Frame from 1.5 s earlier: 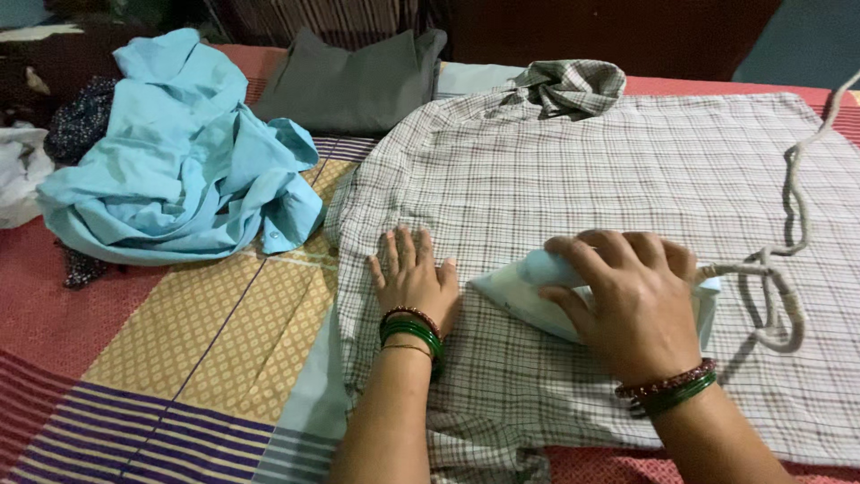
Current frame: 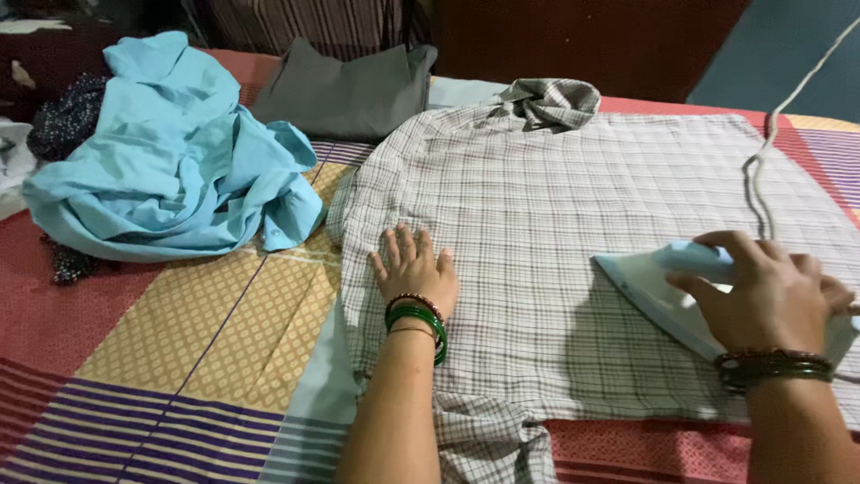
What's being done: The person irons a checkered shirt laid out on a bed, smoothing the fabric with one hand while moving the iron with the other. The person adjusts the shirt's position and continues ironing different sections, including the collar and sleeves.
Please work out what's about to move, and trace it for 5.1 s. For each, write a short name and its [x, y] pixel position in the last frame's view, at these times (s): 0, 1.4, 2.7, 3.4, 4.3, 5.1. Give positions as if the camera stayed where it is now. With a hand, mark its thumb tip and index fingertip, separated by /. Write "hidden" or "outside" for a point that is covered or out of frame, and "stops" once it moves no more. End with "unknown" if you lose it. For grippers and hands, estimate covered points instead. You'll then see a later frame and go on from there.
light blue and white clothes iron: [719, 302] [536, 345] [591, 295] [594, 302] [627, 292] [660, 296]
left hand: [444, 250]/[420, 228] [412, 239]/[406, 227] [357, 267]/[319, 228] [352, 261]/[317, 232] [346, 261]/[314, 232] [352, 269]/[324, 241]
right hand: [671, 282]/[705, 250] [505, 354]/[489, 310] [552, 283]/[554, 241] [560, 294]/[556, 253] [598, 288]/[588, 241] [637, 290]/[631, 242]

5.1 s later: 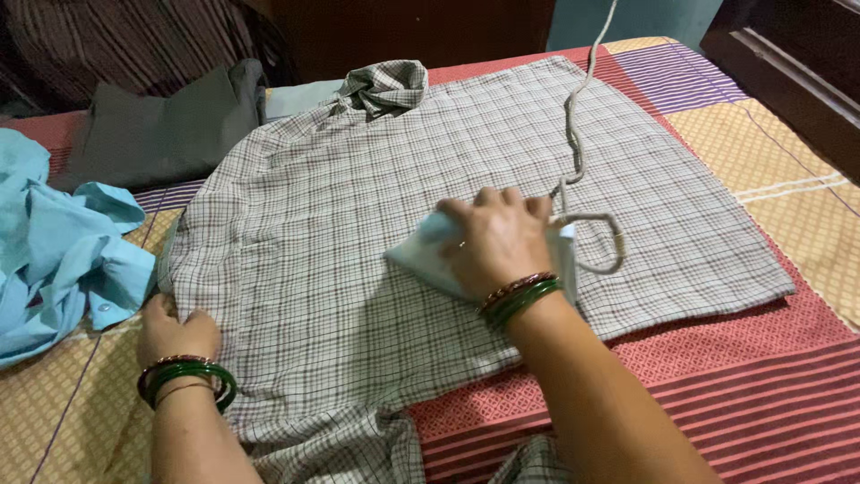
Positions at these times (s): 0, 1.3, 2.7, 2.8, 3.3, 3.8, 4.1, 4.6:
light blue and white clothes iron: [477, 258] [401, 295] [249, 377] [272, 371] [486, 347] [416, 384] [511, 360] [467, 382]
left hand: [198, 316]/[161, 296] [170, 330]/[115, 296] [102, 300]/[122, 283] [109, 299]/[128, 282] [165, 296]/[179, 286] stops
right hand: [454, 258]/[440, 214] [375, 298]/[358, 257] [192, 399]/[199, 349] [224, 398]/[232, 353] [454, 340]/[449, 299] [388, 389]/[378, 349] [483, 357]/[471, 317] [448, 406]/[434, 362]

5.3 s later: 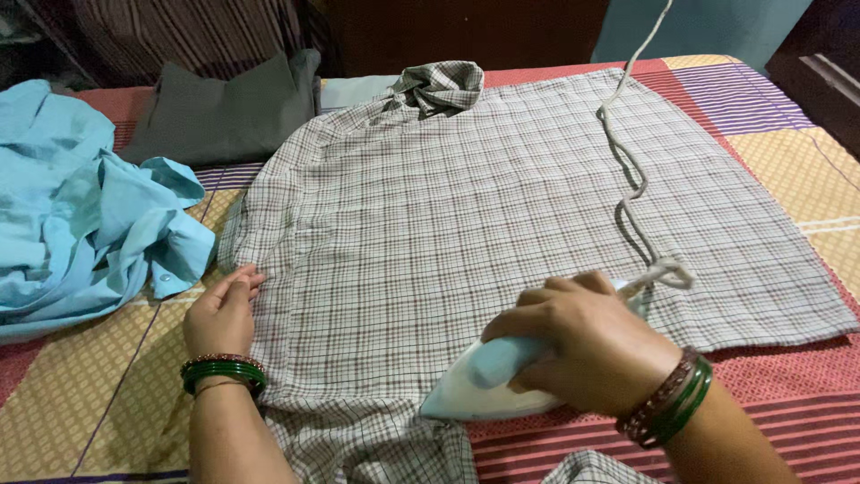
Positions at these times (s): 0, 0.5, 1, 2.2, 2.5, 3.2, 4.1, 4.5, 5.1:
light blue and white clothes iron: [527, 366] [695, 268] [549, 316] [643, 256] [545, 333] [609, 254] [621, 265] [707, 253] [543, 290]
left hand: [243, 274]/[255, 268] [246, 277]/[258, 270] [245, 279]/[257, 272] [250, 277]/[255, 269] [247, 278]/[254, 271] [265, 285]/[252, 274] stops
right hand: [509, 386]/[478, 346] [669, 256]/[687, 212] [524, 323]/[514, 282] [627, 245]/[627, 204] [531, 338]/[508, 299] [581, 248]/[587, 207] [594, 257]/[599, 214] [680, 239]/[715, 202] [521, 288]/[508, 240]

